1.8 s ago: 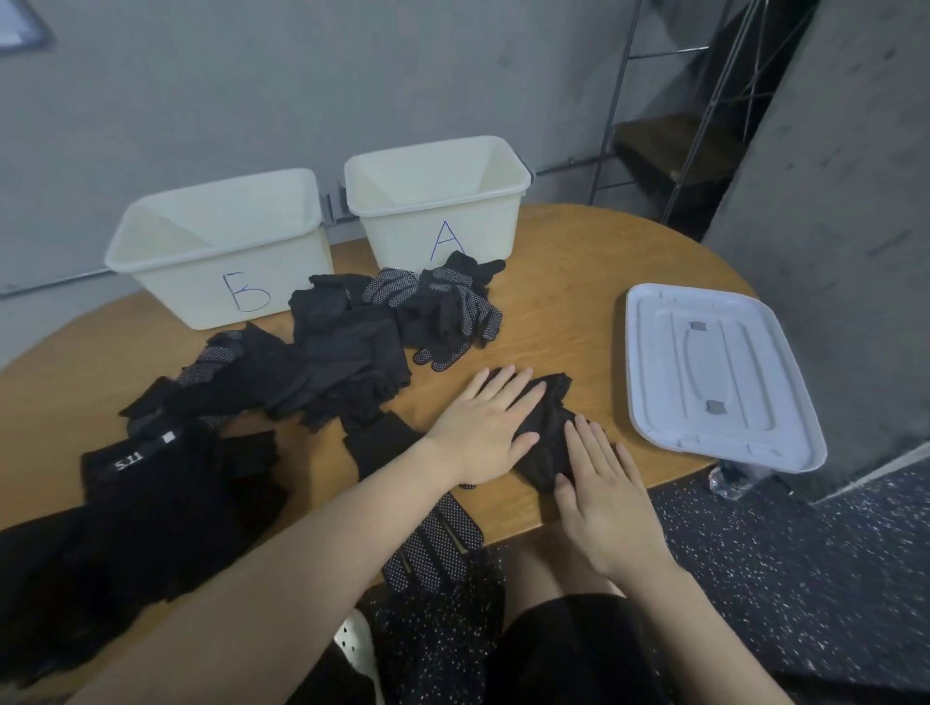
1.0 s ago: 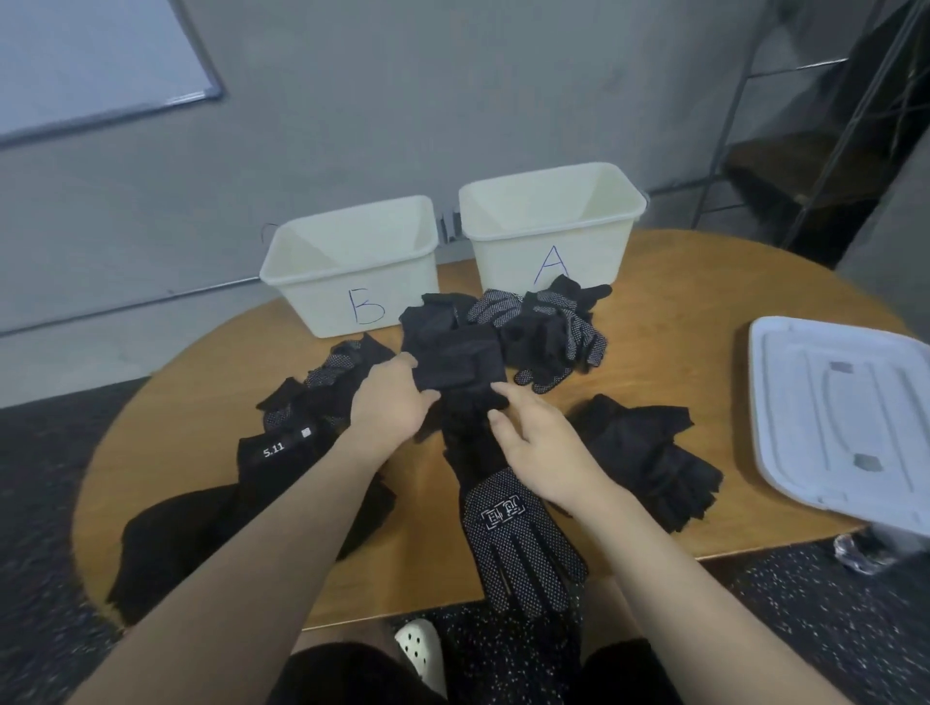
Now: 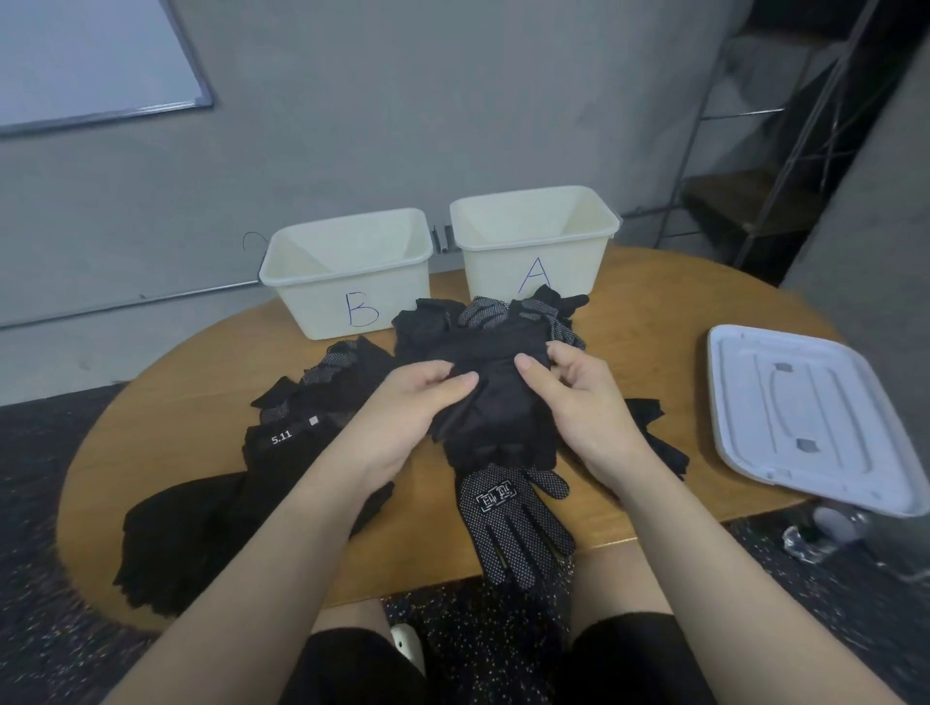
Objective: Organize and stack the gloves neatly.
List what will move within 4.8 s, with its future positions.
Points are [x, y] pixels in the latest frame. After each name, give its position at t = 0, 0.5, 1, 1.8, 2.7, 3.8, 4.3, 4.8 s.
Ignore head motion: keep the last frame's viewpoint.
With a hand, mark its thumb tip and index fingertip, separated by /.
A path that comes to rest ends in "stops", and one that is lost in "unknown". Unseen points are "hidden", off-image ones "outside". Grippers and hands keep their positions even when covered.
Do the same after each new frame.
black fingerless glove: [494, 400] [544, 471] [558, 480] [628, 494] [609, 449] [620, 446] [667, 445] [695, 400]
left hand: [470, 374]/[481, 386] [499, 418]/[515, 454] [552, 452]/[549, 461] [605, 438]/[590, 461] [592, 402]/[578, 385] [604, 408]/[597, 402] [660, 394]/[652, 372] [676, 353]/[655, 363]
right hand: [518, 354]/[509, 364] [568, 426]/[563, 446] [568, 517]/[575, 468] [647, 462]/[639, 445] [645, 448]/[645, 434] [614, 459]/[656, 415] [649, 410]/[661, 405] [686, 371]/[690, 377]

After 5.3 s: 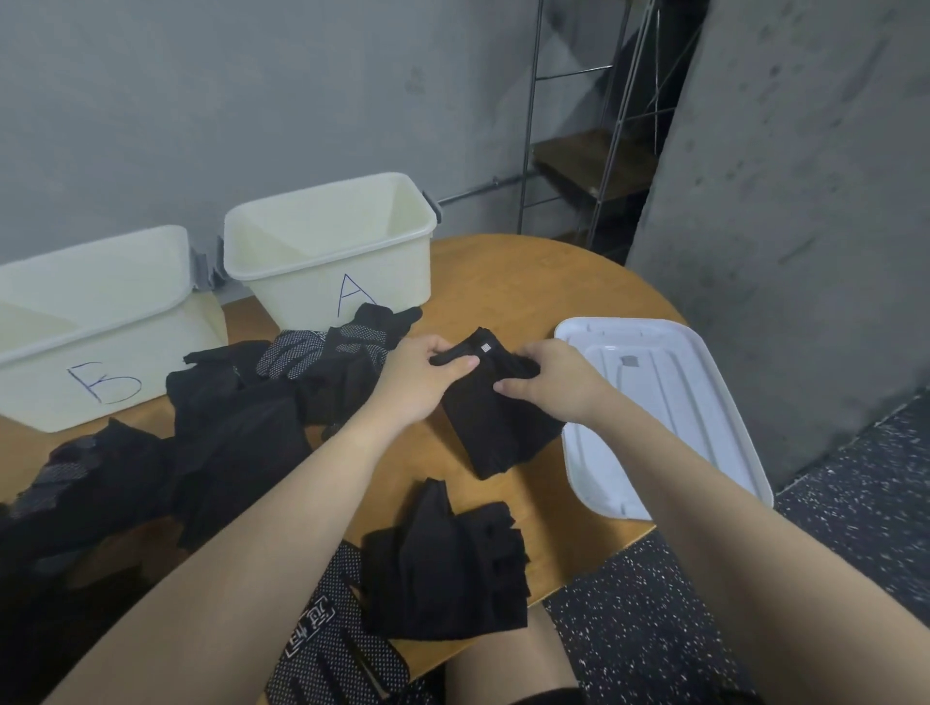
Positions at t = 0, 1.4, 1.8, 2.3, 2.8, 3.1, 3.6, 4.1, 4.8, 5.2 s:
black fingerless glove: [443, 571] [430, 597] [446, 586] [424, 560] [433, 525] [426, 517] [454, 503] stops
black fingerless glove: [244, 458] [244, 458] [244, 458] [244, 458] [244, 458] [244, 458] [263, 441] [265, 442] [247, 448] [297, 568]
black full-finger glove with white dots: [327, 640] [327, 640] [314, 595] [345, 581] [313, 608] [301, 624] [294, 646] stops
left hand: [475, 357]/[466, 364] [384, 520]/[406, 478] [423, 595]/[416, 536] [391, 588]/[362, 511] outside/[314, 602] [293, 678]/[305, 604] [242, 477]/[223, 434] [260, 476]/[235, 431] [195, 403]/[232, 400] [247, 517]/[277, 497]
right hand: [496, 381]/[508, 382] [505, 478]/[493, 440] [479, 586]/[482, 527] [448, 589]/[445, 533] [422, 552]/[427, 493] [399, 548]/[405, 502] [290, 436]/[309, 422] [278, 411]/[283, 413] [242, 448]/[224, 437] [328, 575]/[366, 489]

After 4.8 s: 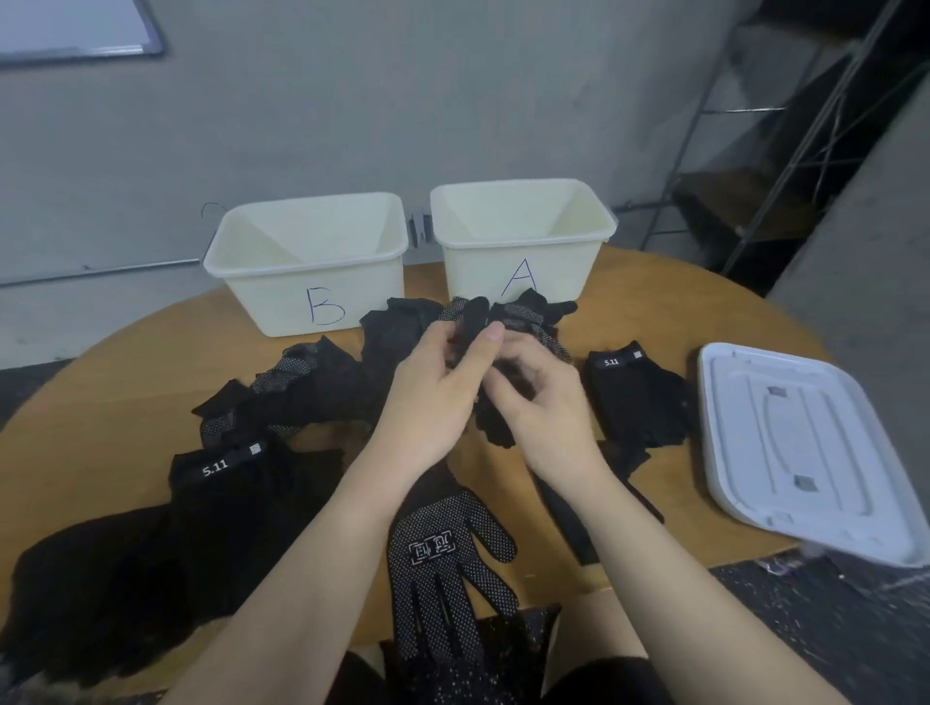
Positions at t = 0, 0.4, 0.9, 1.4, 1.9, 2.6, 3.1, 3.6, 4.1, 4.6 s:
black fingerless glove: [487, 371] [507, 472] [564, 528] [590, 510] [588, 491] [589, 494] [589, 487] [580, 502] [573, 500] [577, 506]
left hand: [495, 322]/[482, 332] [490, 420]/[510, 412] [557, 473]/[539, 444] [570, 452]/[565, 449] [572, 433]/[567, 419] [570, 440]/[560, 415] [569, 443]/[557, 426] [559, 459]/[544, 451] [572, 459]/[546, 444] [591, 453]/[566, 444]
right hand: [485, 370]/[474, 358] [537, 482]/[565, 428] [596, 547]/[598, 516] [636, 500]/[643, 463] [631, 488]/[641, 447] [646, 512]/[642, 492] [577, 529]/[594, 482] [605, 520]/[608, 491] [577, 514]/[614, 454] [578, 511]/[615, 452]

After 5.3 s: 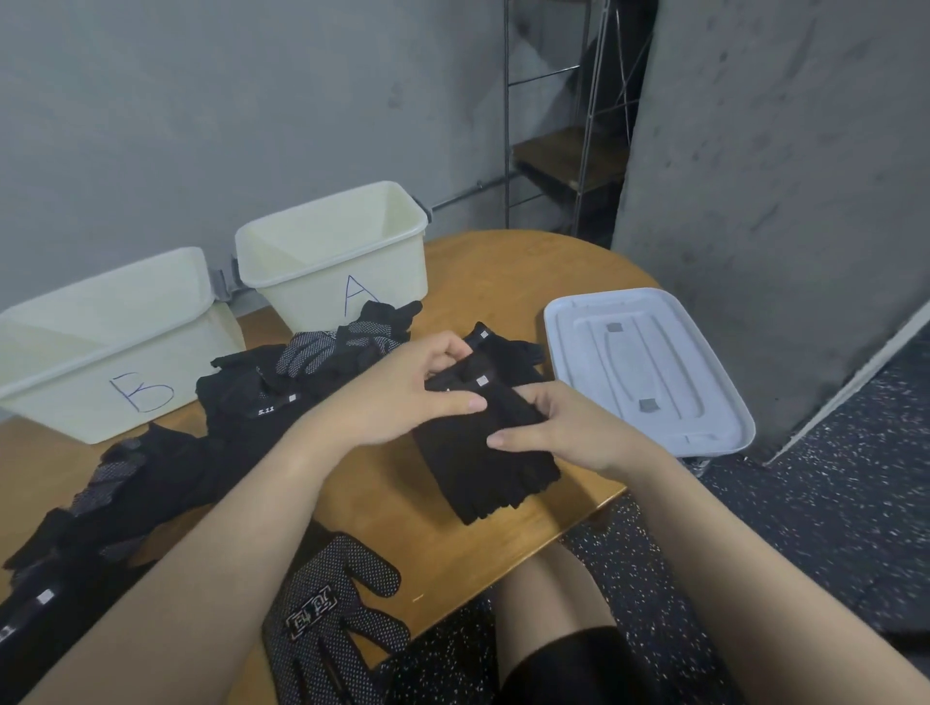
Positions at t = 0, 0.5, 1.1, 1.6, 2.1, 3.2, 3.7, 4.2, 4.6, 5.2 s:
black fingerless glove: [484, 448] [492, 369] [487, 368] [485, 370] stops
black fingerless glove: [276, 433] [276, 433] [276, 433] [276, 433] [293, 437] [285, 445] [253, 404] [356, 435] [412, 461] [452, 488]
left hand: [482, 401]/[476, 375] [482, 333]/[485, 322] [477, 344]/[463, 335] [440, 350]/[430, 347] [242, 453]/[261, 435] [227, 421]/[201, 412] [184, 383]/[144, 385] [312, 423]/[298, 424] [331, 417]/[365, 426] [395, 459]/[401, 449]
right hand: [489, 434]/[478, 418] [512, 365]/[520, 344] [494, 397]/[491, 362] [487, 398]/[490, 368] [355, 466]/[367, 469] [276, 415]/[280, 412] [255, 412]/[252, 400] [302, 498]/[332, 437] [401, 436]/[378, 437] [434, 487]/[426, 478]

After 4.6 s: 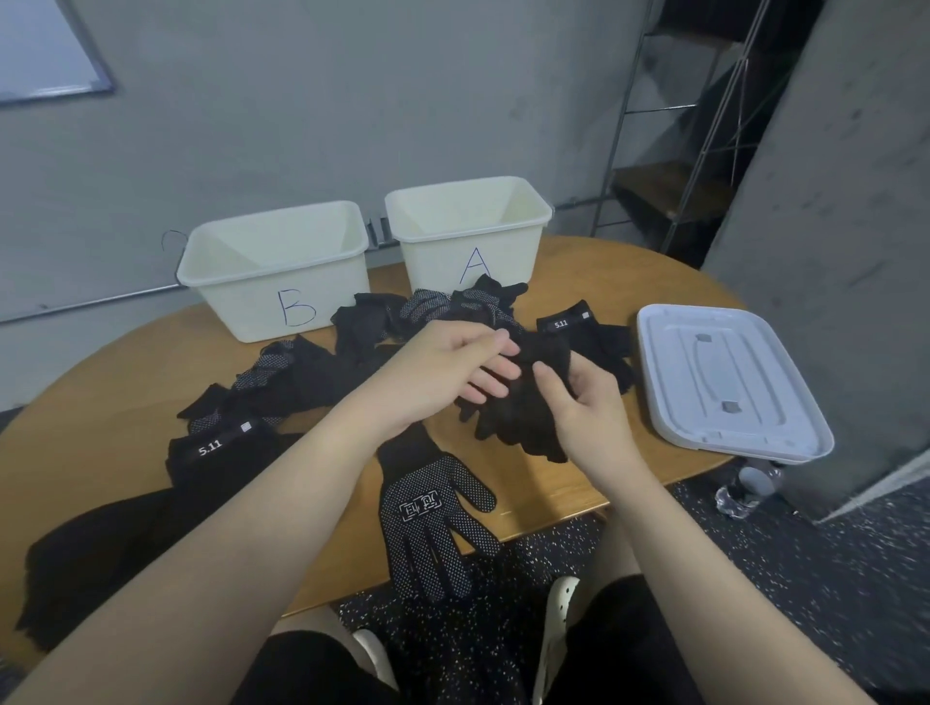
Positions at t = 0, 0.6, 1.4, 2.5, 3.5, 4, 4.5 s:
black fingerless glove: [523, 400] [544, 436] [541, 445] [541, 424] [523, 438] stops
black fingerless glove: hidden [389, 382] [389, 382] [401, 378] [388, 360] [405, 317] [458, 341]
left hand: [500, 332]/[518, 348] [515, 391]/[517, 387] [529, 433]/[536, 397] [385, 377]/[390, 350] [381, 340]/[368, 327] [393, 280]/[385, 292] [440, 303]/[430, 319]
right hand: [541, 363]/[522, 361] [548, 417]/[538, 412] [539, 456]/[552, 418] [480, 402]/[477, 383] [409, 349]/[417, 347] [446, 314]/[455, 310] [547, 335]/[546, 336]

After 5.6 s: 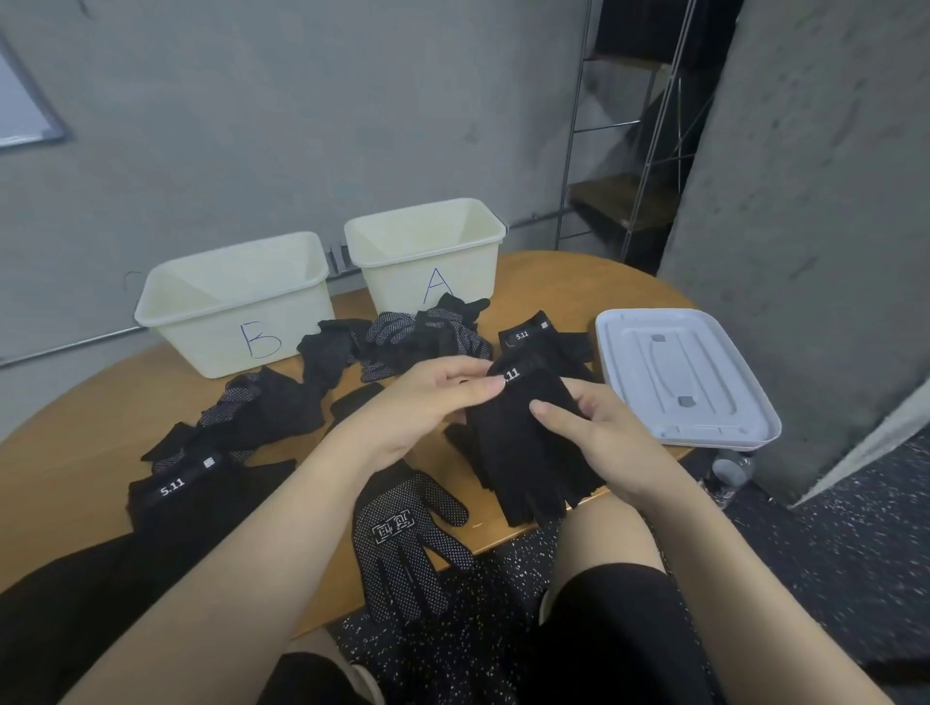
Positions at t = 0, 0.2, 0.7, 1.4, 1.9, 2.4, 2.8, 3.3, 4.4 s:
black fingerless glove: [530, 436] [535, 439] [525, 422] [513, 437] [515, 440] [504, 437] [510, 438] [507, 437] [504, 432]
left hand: [503, 381]/[507, 371] [500, 398]/[504, 400] [489, 392]/[480, 395] [470, 411]/[463, 418] [479, 409]/[477, 386] [494, 438]/[495, 399] [497, 443]/[494, 396] [473, 426]/[457, 408] [489, 429]/[475, 434]
right hand: [534, 395]/[512, 395] [544, 405]/[525, 408] [556, 417]/[553, 417] [545, 432]/[556, 420] [554, 431]/[562, 415] [506, 451]/[521, 421] [517, 467]/[532, 433] [518, 468]/[531, 436] [469, 459]/[488, 430]

